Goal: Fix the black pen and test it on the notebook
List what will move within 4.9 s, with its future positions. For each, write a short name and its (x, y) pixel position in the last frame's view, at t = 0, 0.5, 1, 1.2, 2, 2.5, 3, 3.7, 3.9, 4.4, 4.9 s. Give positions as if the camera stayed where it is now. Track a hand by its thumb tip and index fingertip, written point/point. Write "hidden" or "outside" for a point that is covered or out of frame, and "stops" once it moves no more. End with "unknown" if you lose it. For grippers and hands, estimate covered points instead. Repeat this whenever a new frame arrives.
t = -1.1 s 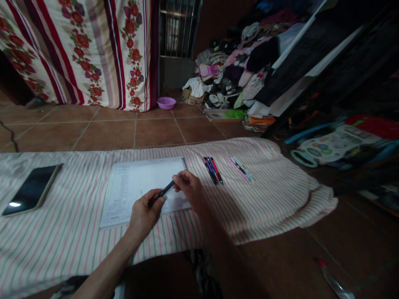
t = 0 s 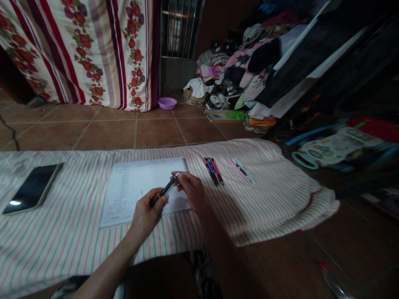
black pen: (164, 191) (164, 191) (165, 190) (165, 191) (168, 189) stops
left hand: (166, 196)/(166, 193) (166, 197)/(166, 192) (168, 196)/(168, 192) (168, 196)/(168, 193) (157, 188)/(162, 188) (157, 200)/(160, 193) (158, 202)/(160, 197) (163, 199)/(160, 194) (164, 198)/(161, 194) (161, 199)/(158, 196) (162, 199)/(157, 195)
right hand: (178, 173)/(171, 175) (178, 175)/(173, 173) (179, 174)/(173, 173) (178, 175)/(172, 173) (180, 173)/(177, 170) (183, 170)/(182, 167) (177, 174)/(175, 171) (178, 175)/(176, 172) (178, 175)/(177, 172) (182, 171)/(180, 168) (180, 171)/(179, 168)

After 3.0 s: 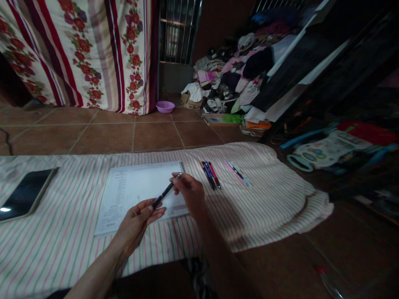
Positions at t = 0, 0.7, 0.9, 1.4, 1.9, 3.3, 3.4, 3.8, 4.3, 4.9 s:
black pen: (165, 193) (168, 191) (168, 191) (166, 189) (165, 190) (162, 197) (162, 197) (162, 196) (160, 198) (158, 198)
left hand: (155, 208)/(157, 201) (160, 204)/(157, 198) (161, 203)/(158, 199) (158, 204)/(155, 200) (158, 204)/(154, 200) (164, 206)/(166, 201) (164, 205)/(166, 201) (162, 204)/(166, 202) (163, 203)/(165, 201) (162, 204)/(163, 201)
right hand: (174, 179)/(172, 176) (175, 180)/(173, 177) (175, 179)/(174, 176) (179, 175)/(177, 172) (177, 176)/(176, 173) (168, 184)/(166, 180) (168, 183)/(165, 180) (175, 179)/(168, 174) (172, 181)/(168, 179) (172, 181)/(168, 182)

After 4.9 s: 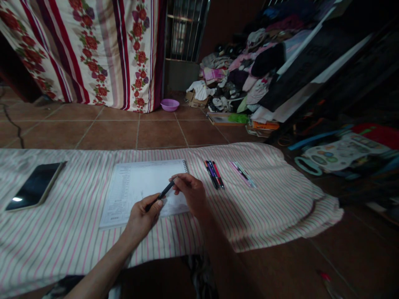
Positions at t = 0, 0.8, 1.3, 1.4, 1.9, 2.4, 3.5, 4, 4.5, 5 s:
left hand: (165, 201)/(166, 199) (163, 200)/(165, 197) (163, 201)/(165, 201) (162, 201)/(165, 200) (159, 202)/(160, 196) (163, 201)/(164, 201) (162, 203)/(164, 202) (162, 203)/(164, 205) (165, 204)/(168, 209) (160, 204)/(162, 202)

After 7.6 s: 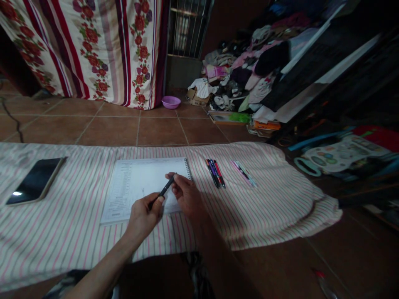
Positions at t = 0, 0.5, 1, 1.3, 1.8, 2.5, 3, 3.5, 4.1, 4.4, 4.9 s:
black pen: (162, 193) (141, 180) (144, 182) (144, 180) (143, 179) (149, 179) (147, 183) (159, 181) (189, 188) (186, 195) (182, 196)
right hand: (175, 176)/(171, 175) (161, 188)/(162, 178) (147, 202)/(150, 178) (150, 199)/(152, 180) (146, 207)/(149, 179) (154, 196)/(153, 187) (159, 193)/(154, 186) (162, 183)/(160, 177) (179, 183)/(180, 183) (170, 193)/(169, 194) (168, 195)/(166, 198)

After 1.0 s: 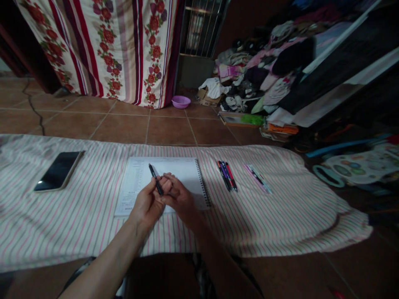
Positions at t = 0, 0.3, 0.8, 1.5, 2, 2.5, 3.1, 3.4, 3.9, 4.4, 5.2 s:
black pen: (156, 180) (156, 178) (155, 177) (162, 177) (160, 181) (172, 180) (201, 189) (197, 196) (193, 197) stops
left hand: (157, 179)/(160, 177) (159, 180)/(164, 177) (157, 179)/(162, 175) (169, 182)/(170, 176) (165, 180)/(165, 178) (174, 181)/(178, 179) (180, 218)/(186, 213) (178, 221)/(183, 220) (173, 222)/(177, 218) stops
right hand: (160, 199)/(163, 176) (162, 197)/(164, 179) (159, 204)/(162, 177) (166, 194)/(165, 185) (170, 192)/(166, 185) (174, 182)/(173, 176) (191, 183)/(191, 183) (181, 192)/(180, 194) (178, 195)/(176, 198) stops

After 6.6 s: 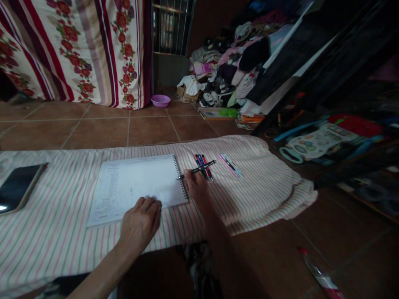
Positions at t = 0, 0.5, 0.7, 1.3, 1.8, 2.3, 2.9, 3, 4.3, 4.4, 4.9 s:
left hand: (158, 209)/(161, 208) (160, 215)/(164, 211) (159, 216)/(163, 212) (163, 218)/(167, 211) (164, 219)/(168, 213) stops
right hand: (185, 171)/(184, 177) (192, 172)/(190, 176) (185, 174)/(186, 176) (183, 175)/(183, 180) (182, 178)/(182, 181) (180, 179)/(180, 181) stops

